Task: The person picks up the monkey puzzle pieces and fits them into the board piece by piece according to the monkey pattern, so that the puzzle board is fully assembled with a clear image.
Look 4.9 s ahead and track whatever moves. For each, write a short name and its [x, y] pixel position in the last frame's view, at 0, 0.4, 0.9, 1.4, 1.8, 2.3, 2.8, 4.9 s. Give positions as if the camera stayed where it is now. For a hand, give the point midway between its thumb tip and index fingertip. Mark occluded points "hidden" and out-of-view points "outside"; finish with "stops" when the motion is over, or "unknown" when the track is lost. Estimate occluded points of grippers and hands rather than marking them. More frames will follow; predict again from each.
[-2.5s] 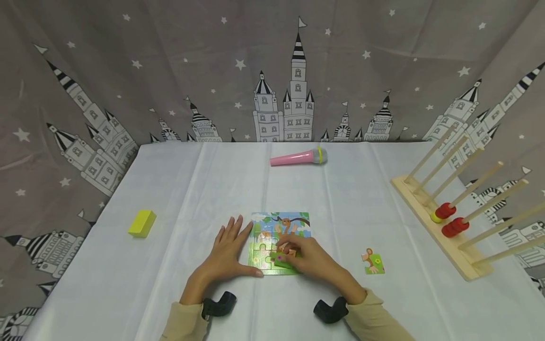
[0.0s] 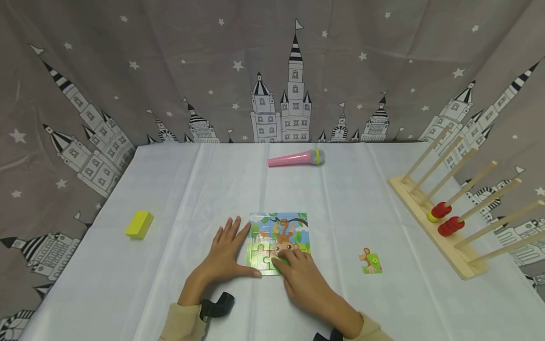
green puzzle piece with monkey ear: [370, 261] [370, 261] [370, 261] [370, 261] [370, 261] [372, 261] [372, 260] [307, 257]
right hand: [268, 266] [271, 270] [281, 273] [337, 250] [360, 257] [360, 260] [360, 261] [300, 260]

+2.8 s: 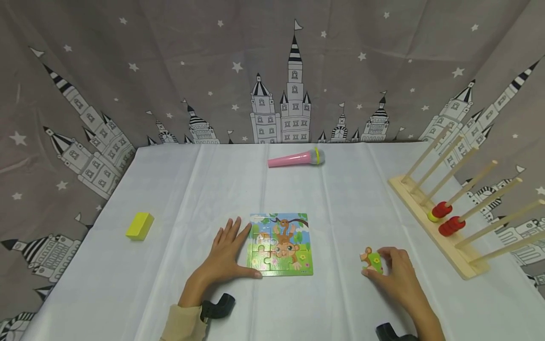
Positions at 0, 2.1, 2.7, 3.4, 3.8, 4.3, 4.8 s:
green puzzle piece with monkey ear: [372, 260] [307, 258] [300, 258] stops
right hand: [360, 261] [300, 261] [291, 254] [290, 256] stops

